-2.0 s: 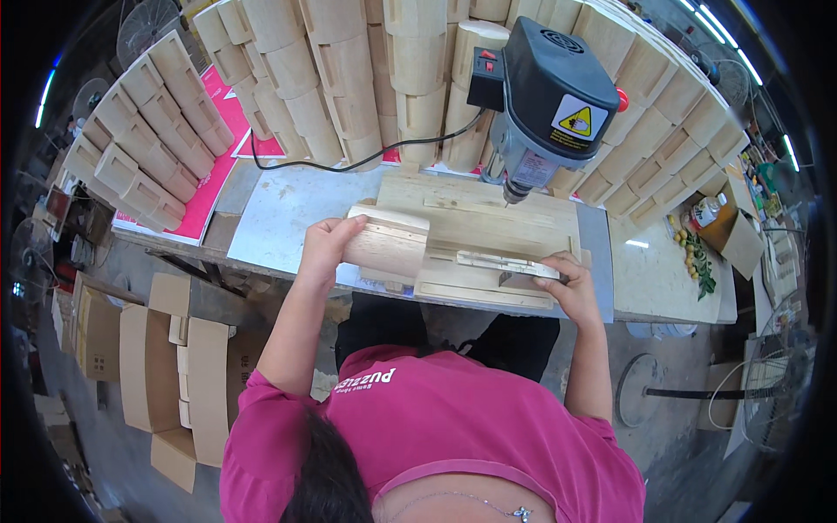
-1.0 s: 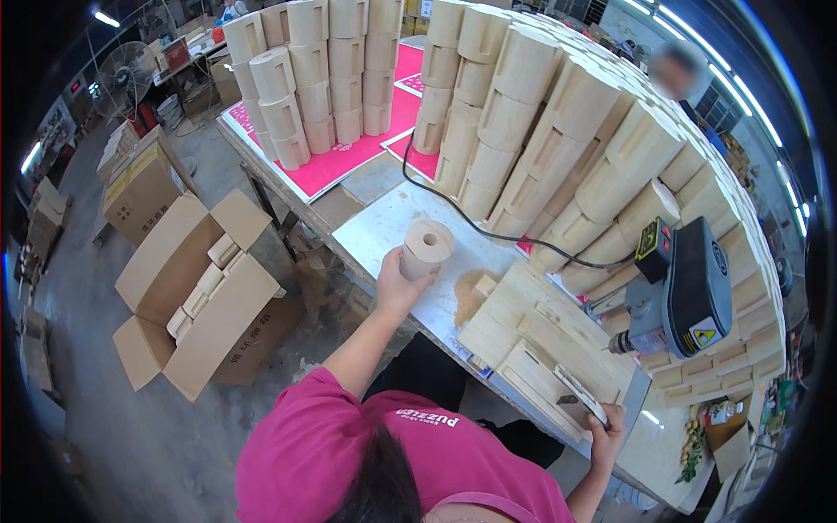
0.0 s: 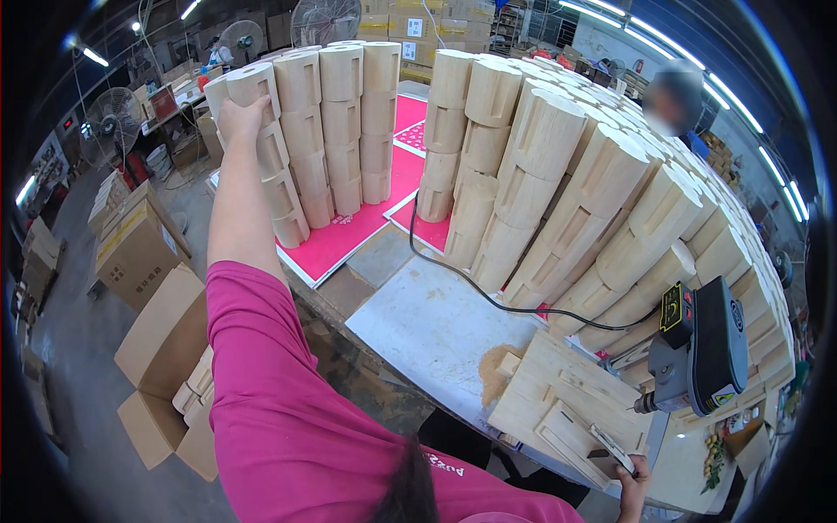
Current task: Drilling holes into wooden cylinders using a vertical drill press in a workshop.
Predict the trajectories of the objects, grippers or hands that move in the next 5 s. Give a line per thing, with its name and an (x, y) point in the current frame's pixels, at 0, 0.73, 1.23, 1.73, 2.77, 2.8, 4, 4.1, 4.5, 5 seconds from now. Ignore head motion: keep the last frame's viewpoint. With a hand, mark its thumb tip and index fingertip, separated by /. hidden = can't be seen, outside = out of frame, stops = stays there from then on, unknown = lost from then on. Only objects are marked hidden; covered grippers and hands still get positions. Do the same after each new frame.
slotted wooden cylinder: (476, 203) (476, 203) (476, 203) (471, 191) (548, 423) (550, 425) (579, 439) (579, 440) (600, 425) (593, 404)
wooden drilling jig with guide arm: (592, 450) (590, 445) (586, 447) (589, 445) (590, 449) (591, 450) (595, 452) (599, 454) (611, 440) (611, 419)
left hand: (266, 95)/(234, 101) (274, 102)/(230, 98) (503, 129)/(483, 81) (481, 213)/(456, 169) (532, 439)/(572, 408) (532, 439)/(571, 408) (566, 455)/(587, 401) (545, 461)/(560, 411) (559, 445)/(577, 412) (556, 421)/(564, 394)
right hand: (617, 471)/(624, 463) (612, 471)/(620, 462) (610, 471)/(619, 460) (611, 467)/(619, 457) (612, 461)/(619, 448) (612, 461)/(620, 448) (616, 461)/(634, 444) (610, 465)/(630, 448) (627, 446)/(637, 442) (640, 430)/(649, 422)

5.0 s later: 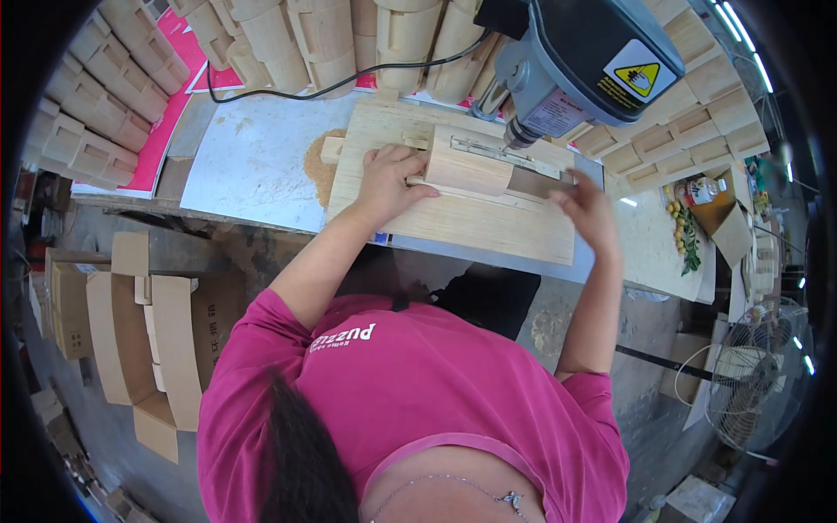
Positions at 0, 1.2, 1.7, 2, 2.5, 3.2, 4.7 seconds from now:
slotted wooden cylinder: (469, 162) (466, 163) (491, 171) (492, 167) (495, 173) (499, 173) (482, 209)
wooden drilling jig with guide arm: (510, 178) (507, 181) (528, 186) (530, 182) (531, 188) (536, 188) (521, 230)
drill press feed lever with red knob: hidden (590, 155) (653, 66) (636, 126) (586, 160) (667, 69) (667, 69)
left hand: (433, 196)/(429, 161) (430, 197)/(420, 173) (454, 201)/(452, 167) (453, 198)/(449, 163) (456, 203)/(453, 170) (466, 201)/(460, 170) (437, 235)/(437, 198)
right hand: (560, 188)/(572, 177) (575, 183)/(570, 174) (657, 32)/(646, 43) (658, 114)/(650, 136) (565, 189)/(564, 182) (621, 103)/(615, 90) (542, 232)/(552, 213)

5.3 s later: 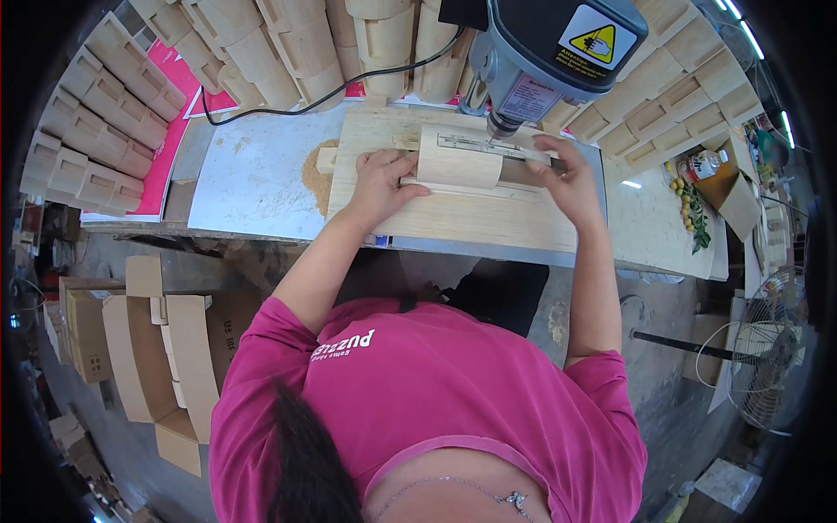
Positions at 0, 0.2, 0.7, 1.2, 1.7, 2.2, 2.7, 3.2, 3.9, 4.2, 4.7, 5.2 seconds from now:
slotted wooden cylinder: (459, 157) (461, 157) (458, 159) (459, 158) (489, 163) (486, 163) (485, 161) (488, 161) (341, 185) (348, 189) (467, 205) (479, 169)
wooden drilling jig with guide arm: (504, 171) (505, 171) (502, 172) (503, 172) (531, 175) (527, 175) (527, 175) (530, 175) (496, 217) (499, 217) (515, 220) (521, 184)
drill press feed lever with red knob: (626, 72) (621, 84) (608, 114) (574, 133) (634, 31) (587, 129) (600, 119) (632, 32) stops
left hand: (424, 193)/(419, 162) (425, 193)/(421, 160) (423, 196)/(418, 162) (424, 194)/(420, 162) (453, 195)/(449, 161) (452, 196)/(446, 163) (449, 195)/(444, 162) (462, 193)/(454, 164) (310, 172)/(318, 178) (315, 166)/(325, 176) (443, 195)/(434, 202) (444, 205)/(437, 168)
right hand: (539, 159)/(545, 134) (655, 71)/(659, 52) (631, 105)/(625, 114) (560, 164)/(558, 155) outside/(618, 9) (586, 159)/(578, 162) (617, 126)/(608, 122) (595, 94)/(584, 85) (546, 224)/(548, 207) (547, 224)/(548, 207) (542, 223)/(545, 203) (544, 186)/(550, 164)

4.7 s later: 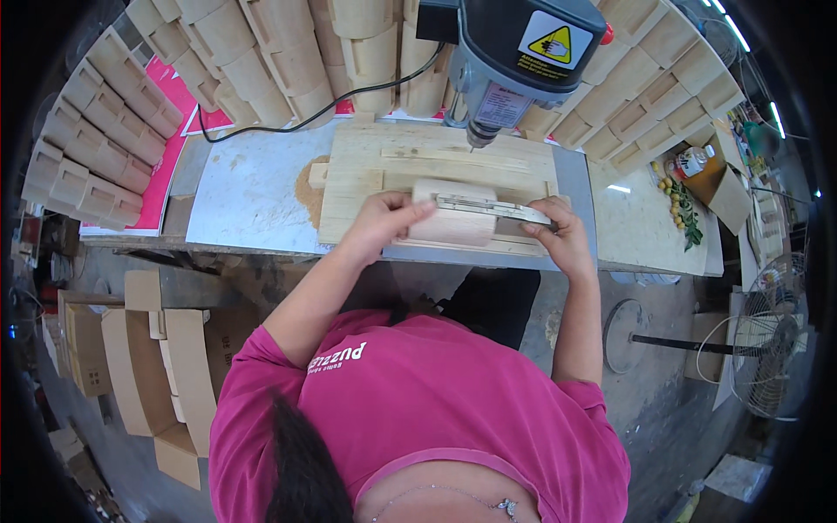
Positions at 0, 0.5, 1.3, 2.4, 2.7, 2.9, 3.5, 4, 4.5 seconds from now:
slotted wooden cylinder: (452, 213) (464, 179) (449, 170) (446, 172) (473, 172) (471, 172) (477, 174) stops
wooden drilling jig with guide arm: (501, 226) (505, 191) (493, 180) (490, 181) (515, 182) (512, 182) (518, 184) stops
drill press feed lever with red knob: (605, 34) (610, 32) (617, 28) (572, 130) (601, 44) (600, 47) (557, 138) (597, 62) (610, 37)
left hand: (428, 204)/(421, 212) (431, 215)/(423, 179) (415, 203)/(414, 170) (413, 204)/(410, 175) (439, 203)/(434, 174) (440, 203)/(436, 174) (441, 204)/(438, 173) (439, 201)/(434, 171) (451, 200)/(439, 171)
right hand: (527, 228)/(529, 208) (528, 192)/(533, 171) (636, 23)/(625, 10) (584, 149)/(574, 146) (607, 14)/(597, 18) (604, 18)/(594, 23) (545, 173)/(536, 163) (603, 30)/(597, 31) (547, 164)/(550, 146)

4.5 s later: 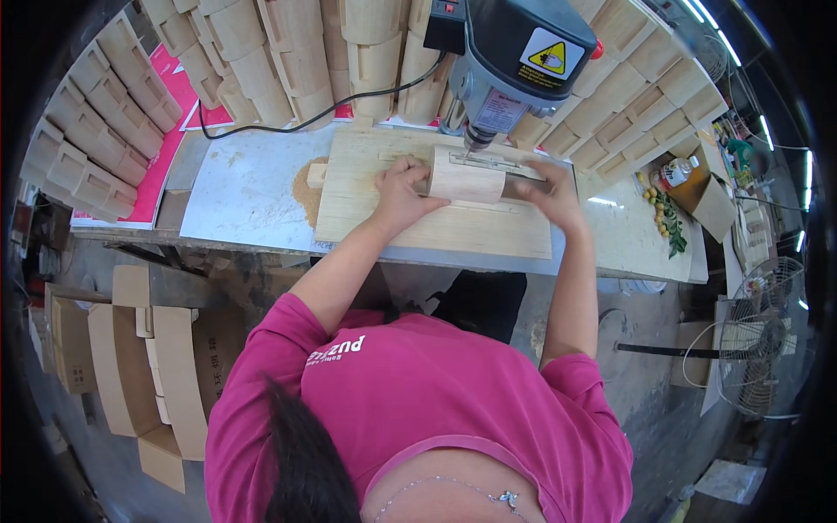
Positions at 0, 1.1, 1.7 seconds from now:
slotted wooden cylinder: (468, 177) (243, 185) (154, 156)
wooden drilling jig with guide arm: (507, 187) (474, 215) (482, 214)
left hand: (442, 204)/(431, 176) (258, 207)/(215, 183) (171, 161)/(149, 165)
right hand: (534, 170)/(537, 153) (522, 225)/(526, 209) (529, 229)/(535, 216)

